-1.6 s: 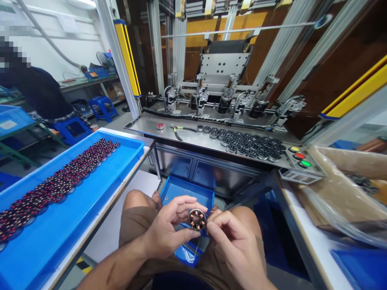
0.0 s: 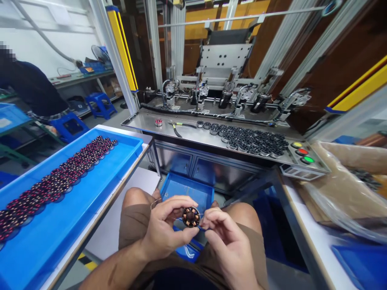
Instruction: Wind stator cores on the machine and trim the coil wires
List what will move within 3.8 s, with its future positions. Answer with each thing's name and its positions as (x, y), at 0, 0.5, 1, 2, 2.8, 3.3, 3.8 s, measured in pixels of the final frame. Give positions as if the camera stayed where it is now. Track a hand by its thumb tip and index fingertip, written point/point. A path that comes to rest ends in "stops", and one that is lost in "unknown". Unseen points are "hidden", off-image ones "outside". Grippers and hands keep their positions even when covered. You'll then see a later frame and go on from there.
copper-wound stator core: (191, 217) (194, 224) (193, 225) (198, 230) (203, 223) (204, 221) (207, 229)
left hand: (198, 229)/(195, 207) (199, 234)/(199, 211) (194, 237)/(199, 214) (204, 253)/(206, 219) (206, 249)/(207, 211) (192, 238)/(203, 220) (205, 241)/(202, 222)
right hand: (205, 222)/(205, 223) (210, 223)/(207, 234) (208, 226)/(203, 232) (209, 239)/(200, 246) (220, 225)/(213, 229) (220, 220)/(214, 230) (223, 234)/(217, 240)

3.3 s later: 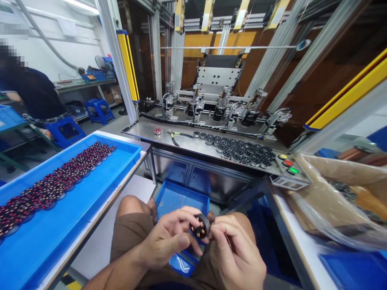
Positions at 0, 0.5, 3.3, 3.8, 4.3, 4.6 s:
copper-wound stator core: (201, 226) (203, 235) hidden hidden (179, 227) (183, 234)
left hand: (189, 242)/(199, 225) (201, 246)/(199, 229) unknown
right hand: (215, 226)/(209, 235) (217, 239)/(212, 245) unknown

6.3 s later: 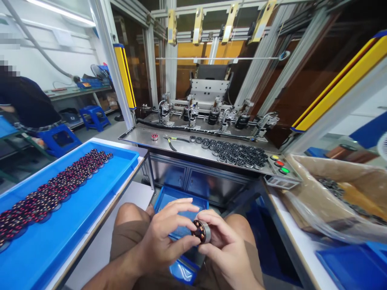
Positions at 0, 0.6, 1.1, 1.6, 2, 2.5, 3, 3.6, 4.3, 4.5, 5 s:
copper-wound stator core: (201, 231) (204, 245) (206, 241) (198, 233) (196, 235) (192, 249) (156, 215) (144, 210) (188, 221) (188, 223) (186, 226)
wire cutters with green-black handles: (171, 141) (171, 141) (171, 141) (171, 141) (171, 141) (171, 141) (171, 141) (180, 137) (210, 265) (209, 265) (208, 263)
left hand: (197, 241)/(198, 231) (196, 220)/(195, 226) (210, 265)/(208, 228) (205, 249)/(203, 221) (202, 248)/(204, 224) (191, 260)/(204, 240) (159, 221)/(158, 205) (143, 207)/(146, 202) (195, 230)/(193, 210) (195, 233)/(193, 212) (192, 235)/(191, 214)
right hand: (197, 245)/(198, 219) (201, 257)/(202, 229) (207, 246)/(208, 230) (210, 240)/(213, 257) (217, 233)/(221, 248) (208, 236)/(217, 251) (171, 142)/(173, 136) (178, 137)/(176, 140) (206, 284)/(202, 244) (203, 281)/(200, 242) (204, 275)/(198, 245)

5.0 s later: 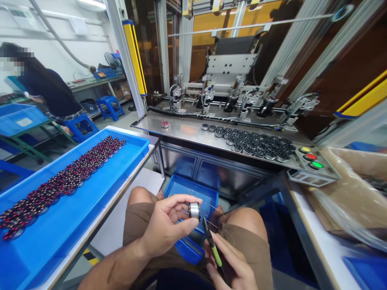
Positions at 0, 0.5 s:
left hand: (199, 221)/(198, 201) (193, 217)/(197, 209)

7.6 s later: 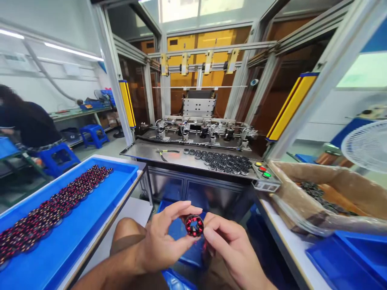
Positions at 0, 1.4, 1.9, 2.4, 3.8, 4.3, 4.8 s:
red-wound stator core: (194, 226) (193, 227) (191, 227) (190, 227) (189, 232) (184, 227) (185, 230)
left hand: (197, 238)/(190, 202) (199, 241)/(192, 203) (196, 241)/(188, 206) (193, 235)/(192, 217) (190, 238)/(192, 217) (187, 232)/(189, 213) (186, 236)/(191, 218)
right hand: (208, 228)/(213, 248) (199, 220)/(208, 239) (200, 234)/(208, 252) (192, 224)/(200, 234) (196, 224)/(196, 227) (194, 228)/(195, 236) (199, 226)/(198, 237)

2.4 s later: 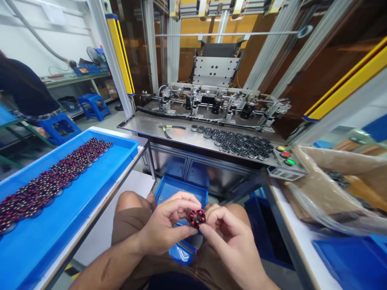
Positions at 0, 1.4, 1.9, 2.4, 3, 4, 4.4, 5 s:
red-wound stator core: (196, 218) (193, 222) (188, 217) (189, 221) (189, 222) (199, 232) (199, 229) (204, 220)
left hand: (200, 231)/(200, 209) (194, 228)/(200, 210) (192, 224)/(196, 206) (190, 229)/(199, 212) (189, 231)/(199, 213) (209, 251)/(208, 221) (208, 244)/(202, 218) (199, 225)/(211, 230)
right hand: (200, 220)/(208, 230) (204, 217)/(203, 220) (201, 222)/(202, 231) (208, 223)/(206, 234) (204, 235)/(200, 241) (214, 250)/(211, 244) (214, 234)/(211, 236) (219, 221)/(213, 235)

